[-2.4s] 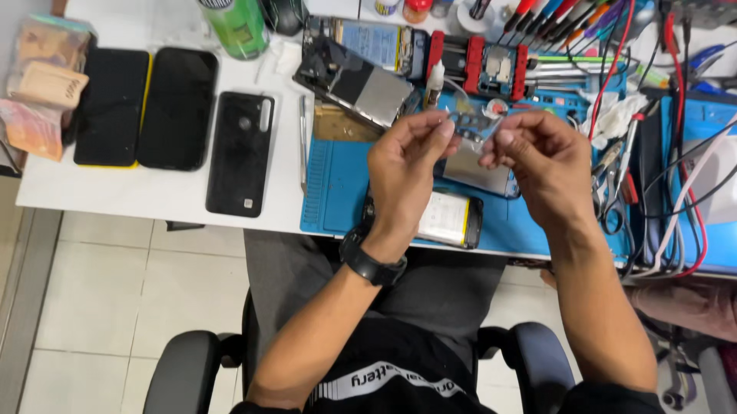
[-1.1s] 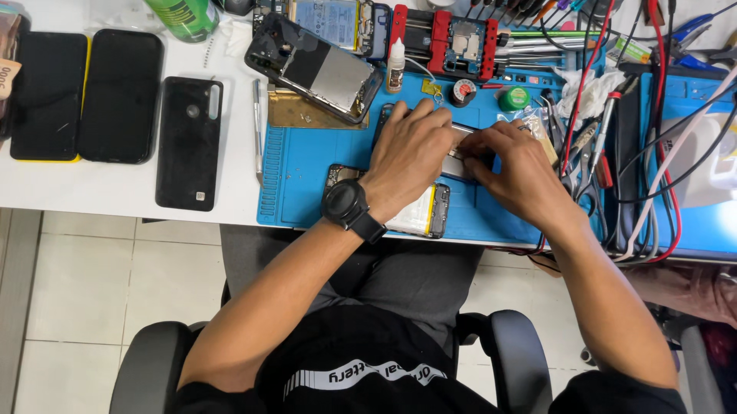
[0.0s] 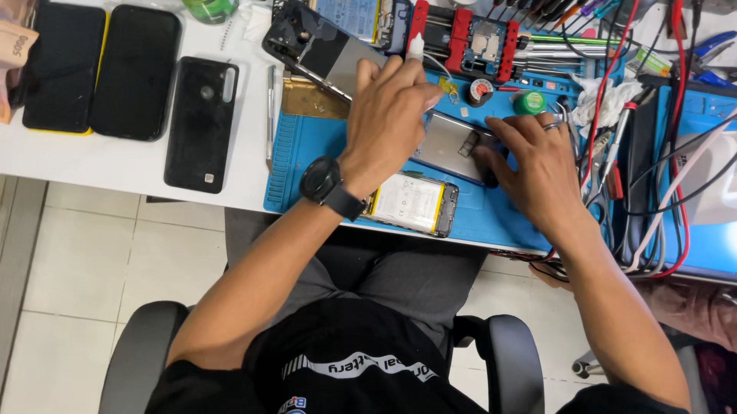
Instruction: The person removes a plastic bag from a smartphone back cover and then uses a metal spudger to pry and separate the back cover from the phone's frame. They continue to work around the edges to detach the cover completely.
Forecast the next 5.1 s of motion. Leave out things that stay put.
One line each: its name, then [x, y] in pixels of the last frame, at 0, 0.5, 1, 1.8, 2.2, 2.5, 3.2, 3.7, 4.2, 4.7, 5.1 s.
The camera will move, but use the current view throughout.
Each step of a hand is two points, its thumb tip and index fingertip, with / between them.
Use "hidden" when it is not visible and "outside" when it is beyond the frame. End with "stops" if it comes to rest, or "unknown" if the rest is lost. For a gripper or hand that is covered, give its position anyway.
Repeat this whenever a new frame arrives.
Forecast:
small clear plastic bag of parts: [545, 126] [545, 126] [545, 126] [531, 129] [442, 137] [380, 109] [342, 154] [375, 164] [407, 86] [433, 77] [442, 92]
blue phone frame with silver plate: [447, 145] [443, 144] [444, 142] [410, 204] stops
left hand: [411, 105]/[436, 103] [418, 167]/[444, 94] [417, 170]/[439, 84] [420, 232]/[410, 171] [440, 146]/[444, 118] [373, 116]/[368, 103] [352, 152]/[350, 146] [371, 158]/[365, 162] [389, 122]/[389, 86] [420, 87]/[423, 86] [437, 81]/[425, 87]
right hand: [481, 151]/[488, 119] [478, 156]/[473, 153] [473, 168]/[468, 157] [538, 141]/[521, 110] [446, 143]/[450, 83] [405, 123]/[409, 122] [350, 168]/[353, 155] [379, 155]/[382, 162] [435, 95]/[444, 99] [446, 98]/[449, 91] [445, 111]/[455, 96]

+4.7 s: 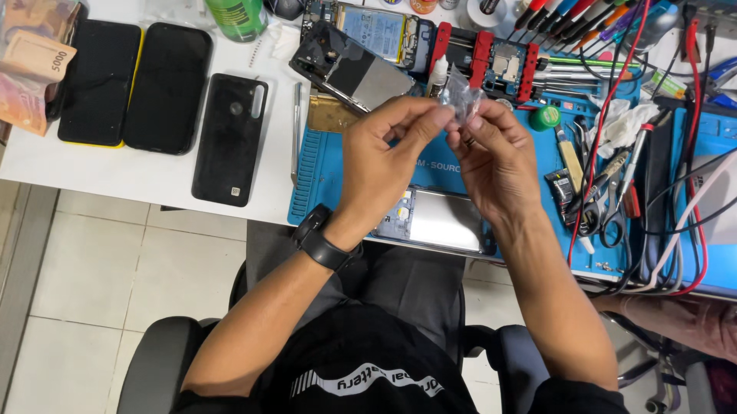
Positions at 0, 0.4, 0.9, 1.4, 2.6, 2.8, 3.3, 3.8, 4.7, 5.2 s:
small clear plastic bag of parts: [459, 98] [467, 111] [471, 108] [475, 104] [439, 130] [437, 138] [420, 138] stops
left hand: [452, 109]/[454, 108] [468, 103]/[456, 109] [485, 94]/[503, 77] [461, 89]/[475, 87] [430, 126]/[434, 117] [434, 126]/[432, 121] [378, 241]/[380, 223] [371, 255]/[374, 242] [397, 239]/[390, 219] [391, 230]/[396, 235]
right hand: [470, 116]/[473, 110] [469, 129]/[478, 114] [474, 127]/[470, 112] [485, 120]/[484, 116] [479, 158]/[466, 152] [497, 137]/[484, 131] [497, 125]/[480, 126] [508, 115]/[486, 119] [418, 238]/[417, 231] [416, 243]/[410, 233]

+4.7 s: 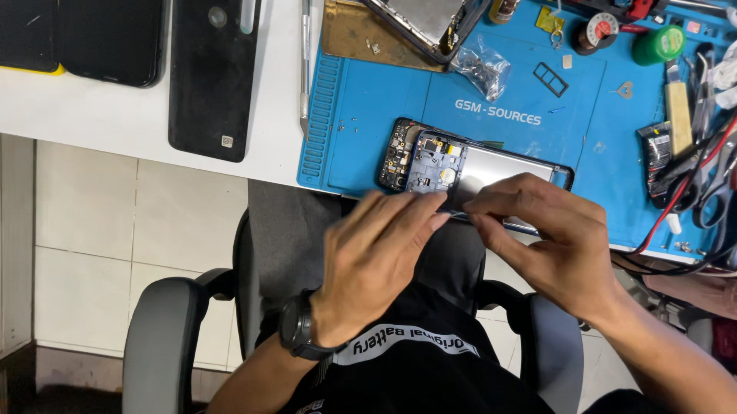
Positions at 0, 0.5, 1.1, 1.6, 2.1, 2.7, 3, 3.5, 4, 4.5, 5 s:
blue phone frame with silver plate: [489, 179] [493, 175] [491, 178] [451, 284] [419, 311] [454, 282] [427, 240] [361, 197] [363, 257] [342, 310] [333, 329]
left hand: [445, 219]/[439, 195] [433, 202]/[440, 210] [429, 201]/[439, 222] [407, 337]/[412, 334] [381, 374]/[383, 367] [392, 343]/[405, 340] [381, 322]/[322, 343] [275, 302]/[281, 223] [275, 256]/[247, 168] [248, 301]/[274, 290] [256, 310]/[262, 323]
right hand: [472, 218]/[471, 209] [464, 219]/[456, 205] [469, 233]/[460, 214] [442, 331]/[435, 322] [406, 374]/[397, 361] [437, 339]/[426, 332] [441, 282]/[433, 287] [345, 273]/[320, 276] [416, 283]/[380, 284] [285, 305]/[307, 281] [302, 321]/[294, 293]

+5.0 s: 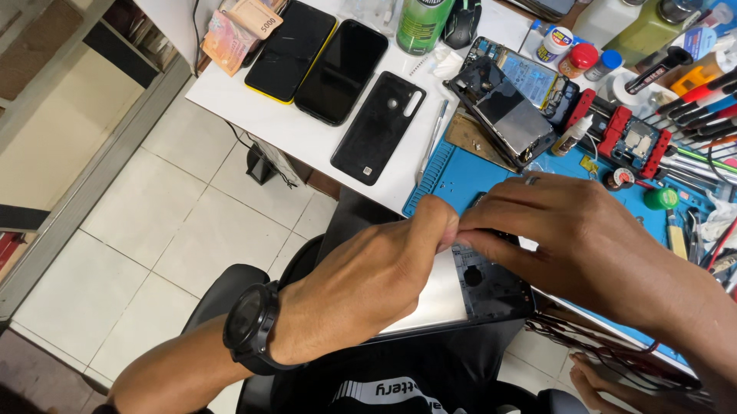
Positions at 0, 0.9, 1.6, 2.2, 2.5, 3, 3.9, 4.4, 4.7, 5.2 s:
blue phone frame with silver plate: [447, 287] [448, 297] [454, 311] [449, 291] [447, 270] [435, 256] [416, 259] [424, 254] stops
tiny thin metallic side button: hidden [454, 251] [466, 257] [462, 243] [460, 226] [454, 217] hidden hidden hidden hidden
left hand: [413, 251]/[433, 247] [422, 262]/[439, 238] [460, 351]/[452, 261] [422, 230]/[437, 239] [448, 225]/[438, 232] [430, 219]/[436, 214] [376, 244]/[399, 240] [403, 231]/[415, 226] [399, 232]/[414, 233] [411, 229]/[418, 231]
right hand: [464, 247]/[460, 233] [475, 245]/[484, 256] [488, 271]/[488, 271] [488, 253]/[480, 243] [487, 235]/[482, 233] [473, 226]/[468, 218] [442, 222]/[440, 223] [432, 237]/[426, 216] [437, 226]/[433, 217] [435, 224]/[439, 214]

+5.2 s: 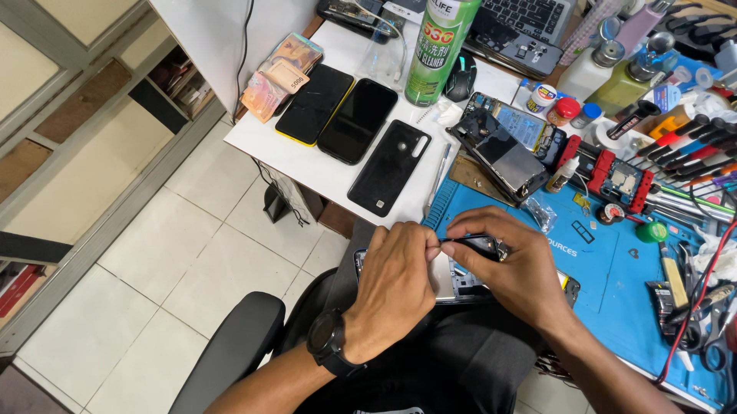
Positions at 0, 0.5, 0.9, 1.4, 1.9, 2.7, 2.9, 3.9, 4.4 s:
blue phone frame with silver plate: [438, 274] [424, 270] [383, 275] [350, 289] [356, 278] [438, 303] [442, 302] [438, 314] [445, 315]
left hand: [422, 255]/[429, 256] [412, 247]/[416, 252] [372, 272]/[372, 255] [329, 261]/[331, 245] [318, 261]/[323, 247] [415, 266]/[419, 250] [425, 265]/[425, 250] [425, 274]/[425, 265] [431, 274]/[428, 267]
right hand: [443, 249]/[447, 240] [432, 245]/[431, 234] [402, 210]/[403, 212] [392, 188]/[393, 187] [393, 235]/[393, 222] [446, 268]/[440, 262] [449, 264]/[443, 256] [444, 271]/[444, 274] [455, 278]/[455, 271]

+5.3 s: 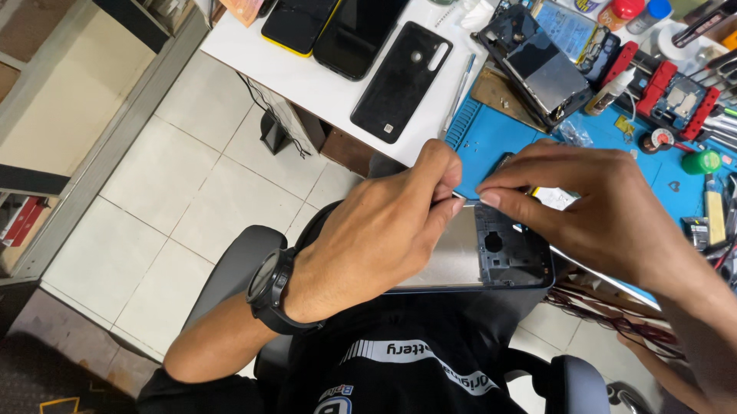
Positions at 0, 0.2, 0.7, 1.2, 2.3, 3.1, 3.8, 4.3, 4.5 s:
blue phone frame with silver plate: [458, 246] [462, 244] [457, 253] [456, 261] [443, 275] [431, 298] [446, 340] [454, 323] [453, 317]
tiny thin metallic side button: [459, 195] [458, 191] [456, 195] [474, 206] hidden hidden hidden hidden hidden
left hand: [450, 202]/[444, 191] [450, 201]/[444, 187] [445, 205]/[437, 196] [435, 210]/[461, 210] [432, 230]/[441, 229] [424, 263]/[421, 248] [427, 303]/[446, 308] [457, 298]/[463, 300] [456, 290]/[434, 305]
right hand: [489, 205]/[481, 197] [493, 207]/[484, 188] [487, 221]/[475, 199] [495, 226]/[493, 220] [453, 249]/[445, 224] [447, 259]/[444, 260] [463, 313]/[474, 322] [467, 290]/[465, 293] [472, 285]/[464, 281]

